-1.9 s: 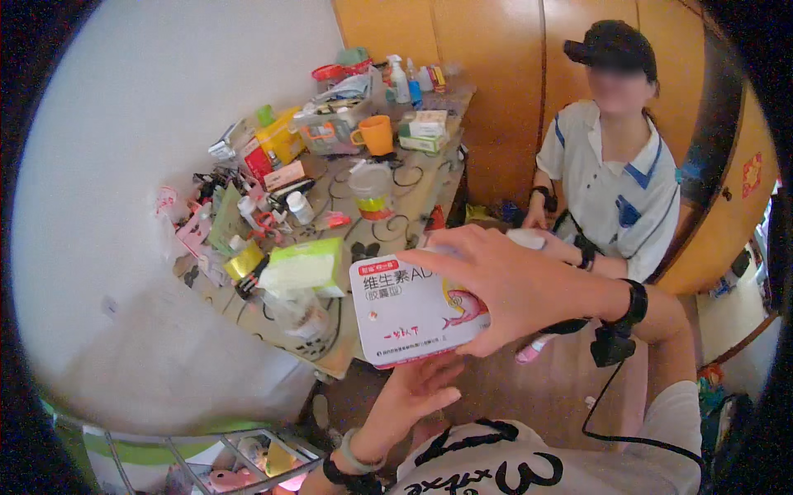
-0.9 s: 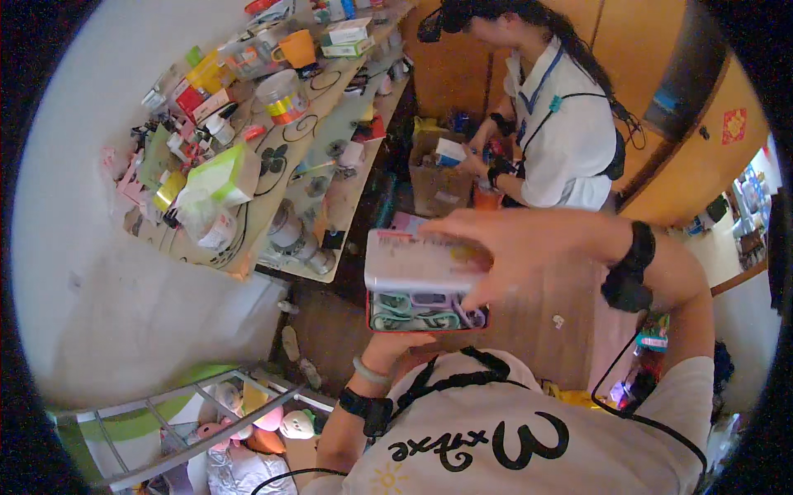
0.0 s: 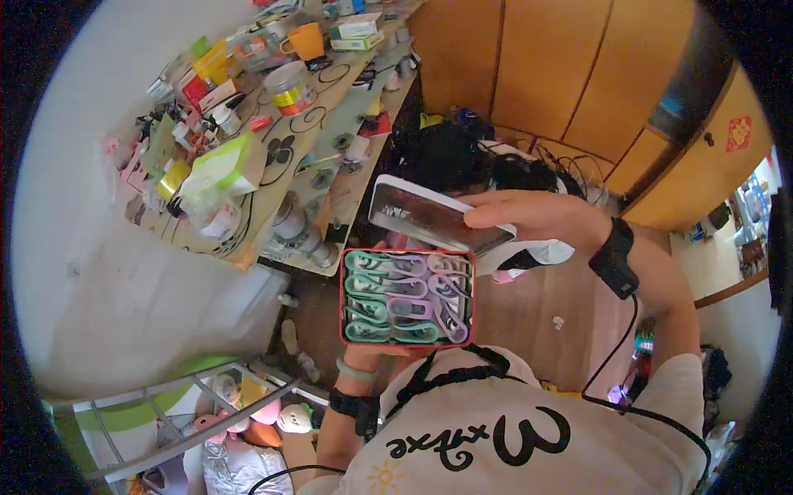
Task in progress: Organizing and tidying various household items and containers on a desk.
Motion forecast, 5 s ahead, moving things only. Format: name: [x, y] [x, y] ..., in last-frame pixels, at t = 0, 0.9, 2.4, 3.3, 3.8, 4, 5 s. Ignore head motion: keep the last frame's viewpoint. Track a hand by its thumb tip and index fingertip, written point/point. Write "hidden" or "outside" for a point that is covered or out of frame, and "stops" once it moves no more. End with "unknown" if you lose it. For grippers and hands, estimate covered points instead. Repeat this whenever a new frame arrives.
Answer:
white and red vitamin tin: [409, 287] [417, 285] [417, 282] [419, 278] [436, 299] [433, 297] [432, 270]
purple clothespin: [409, 308] [418, 305] [441, 275] [427, 303] [435, 324] [435, 324] hidden
left hand: [422, 305]/[422, 259] [428, 335]/[423, 284] [427, 341]/[413, 278] [436, 337]/[421, 285] [446, 322]/[432, 267] [443, 322]/[429, 266] [439, 311]/[424, 254]
right hand: [466, 217]/[434, 218] [441, 316]/[438, 291] [457, 298]/[426, 285] [457, 300]/[443, 283] [478, 224]/[448, 250] [480, 239]/[438, 249] [458, 331]/[426, 270]

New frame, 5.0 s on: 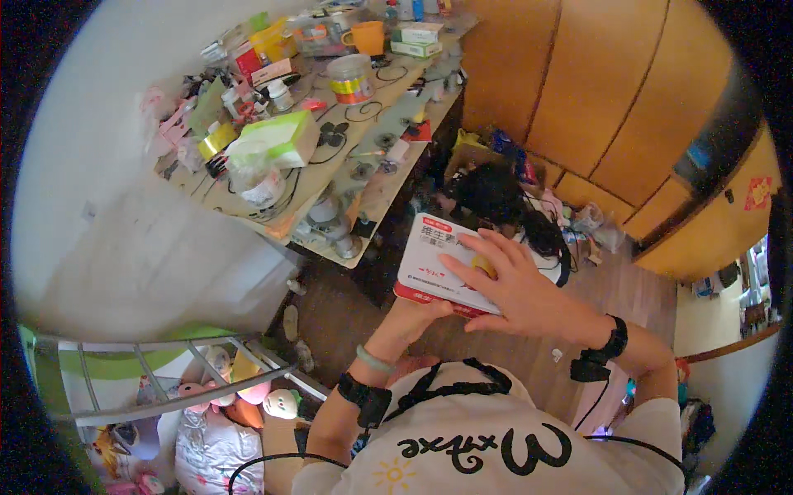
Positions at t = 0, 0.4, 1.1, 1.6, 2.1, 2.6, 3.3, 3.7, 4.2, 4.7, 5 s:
white and red vitamin tin: [452, 266] [450, 263] [402, 258] [275, 244] [176, 237] [189, 261] [190, 258] [190, 259] [187, 254] [194, 265] [192, 265]
red-handled scissors: hidden hidden hidden [243, 107] [243, 107] [241, 117] [296, 74] [277, 75] stops
chunky pink clip: hidden hidden hidden hidden hidden hidden [255, 120] [255, 120] [253, 120] [257, 125] [255, 102]
left hand: [453, 306]/[446, 252] [454, 308]/[444, 262] [323, 279]/[344, 257] [224, 277]/[232, 252] [147, 265]/[159, 252] [157, 285]/[166, 278] [154, 283]/[168, 275] [159, 283]/[167, 280] [157, 277]/[163, 271] [158, 289]/[167, 283] [155, 289]/[163, 280]
right hand: [467, 328]/[448, 264] [504, 274]/[497, 225] [450, 236]/[437, 207] [330, 177]/[313, 154] [263, 94]/[263, 92] [247, 127]/[251, 116] [322, 86]/[332, 79] [292, 82]/[297, 77] [253, 121]/[255, 110] [254, 124]/[253, 115] [241, 103]/[244, 105]

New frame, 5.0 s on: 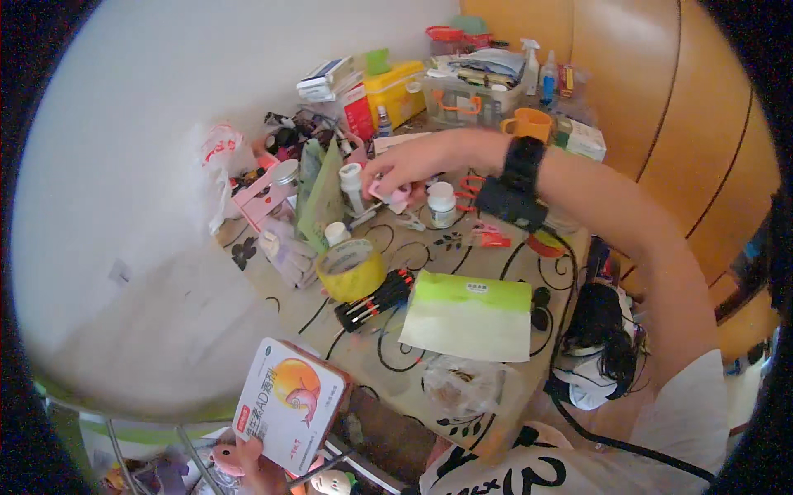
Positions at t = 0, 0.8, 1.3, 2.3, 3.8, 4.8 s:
white and red vitamin tin: [291, 406] [288, 400] [282, 399] [286, 395] [287, 390] [283, 387]
chunky pink clip: [389, 193] [415, 173] hidden hidden hidden hidden
yellow tape roll: [351, 270] [371, 199] [465, 147] hidden hidden [475, 144]
tall white-capped bottle: [352, 186] [352, 186] [352, 186] [359, 179] [403, 176] [402, 179]
green pouch: [320, 198] [320, 198] [320, 198] [320, 198] [320, 198] [336, 198]
left hand: [246, 441]/[243, 412] [243, 434]/[247, 411] [242, 435]/[246, 416] [245, 430]/[250, 412] [244, 425]/[247, 399] [244, 424]/[247, 399]
right hand: [379, 198]/[378, 198] [418, 196]/[404, 183] [483, 146]/[480, 139] [357, 181]/[357, 162] [416, 170]/[392, 162] [381, 196]/[374, 184]

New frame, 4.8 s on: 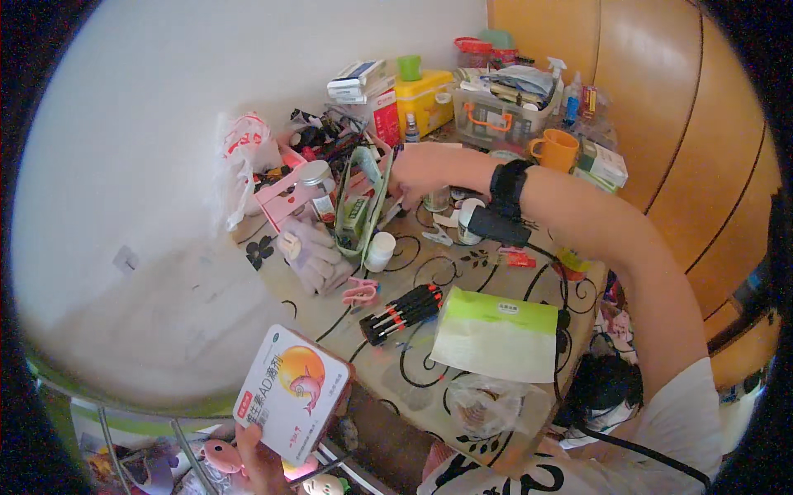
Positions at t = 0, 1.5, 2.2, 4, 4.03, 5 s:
white and red vitamin tin: [292, 394] [282, 384] [277, 365] [408, 232] stops
green pouch: [363, 204] [385, 166] [395, 160] stops
small white pill bottle: [379, 251] [379, 251] [412, 226] hidden hidden hidden
left hand: [250, 429]/[253, 402] [242, 418]/[248, 387] [239, 400]/[247, 373] [355, 306]/[352, 286] [355, 307]/[353, 288] [343, 257]/[336, 230]
right hand: [408, 206]/[400, 192] [393, 118]/[391, 104] [419, 227]/[409, 210] [520, 234]/[517, 220] [518, 233]/[516, 218] [483, 259]/[479, 246]

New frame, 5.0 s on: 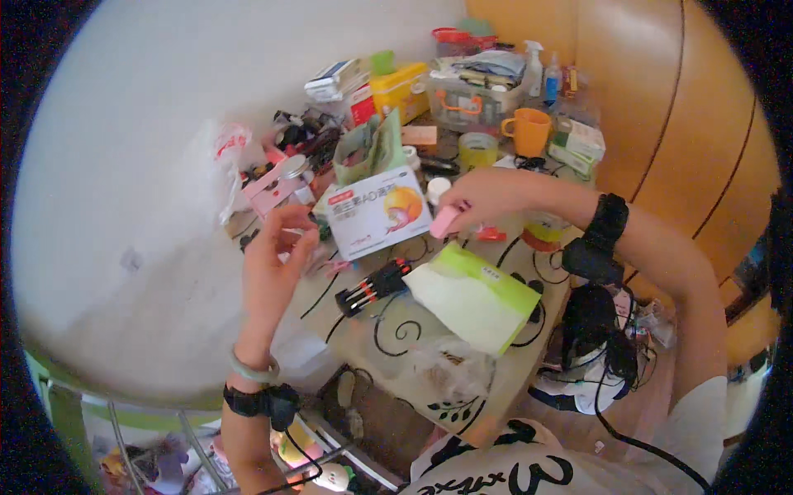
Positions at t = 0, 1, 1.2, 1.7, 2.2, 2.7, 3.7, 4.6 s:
chunky pink clip: [444, 222] [441, 239] [441, 239] [441, 239] [441, 239] [441, 239] hidden hidden
bundle of black and red markers: [374, 287] [351, 290] [352, 286] [375, 285] [366, 276] [366, 276] [366, 276] hidden
pale lilac gloves: [295, 239] [295, 239] [295, 239] [295, 239] [286, 225] [251, 234] [544, 473] [516, 466]
left hand: [316, 237]/[309, 214] [323, 303]/[333, 285] [316, 289]/[329, 284] [345, 291]/[340, 271] [285, 248]/[271, 235] [216, 254]/[226, 246] [529, 491]/[528, 452] [486, 479]/[493, 469]
right hand: [451, 234]/[449, 223] [462, 227]/[453, 218] [459, 234]/[452, 228] [475, 249]/[460, 243] [489, 250]/[476, 243] [499, 250]/[486, 245] [565, 471]/[559, 459] [534, 469]/[527, 460]

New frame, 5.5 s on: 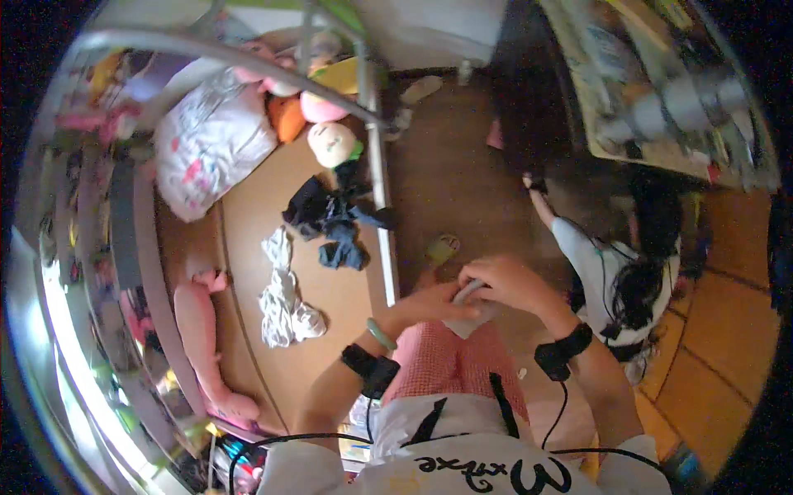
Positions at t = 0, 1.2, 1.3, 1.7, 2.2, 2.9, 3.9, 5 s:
pale lilac gloves: [468, 307] [302, 284] [302, 284] [302, 284] [302, 284] [302, 284] [302, 284] hidden
dark blue socks: [342, 254] [342, 254] [345, 252] [351, 253] [352, 245] [348, 214] [317, 217] [317, 217]
left hand: [471, 299]/[472, 291] [349, 267]/[343, 265] [339, 251]/[330, 251] [324, 220]/[314, 217] [357, 257]/[348, 258] [344, 206]/[345, 197] [381, 284]/[380, 269] [430, 184]/[431, 176]
right hand: [473, 295]/[465, 280] [447, 310]/[448, 307] [451, 310]/[452, 307] [460, 311]/[461, 307] [449, 311]/[449, 306] [456, 320]/[457, 318] [457, 298]/[458, 295] [592, 240]/[589, 230]

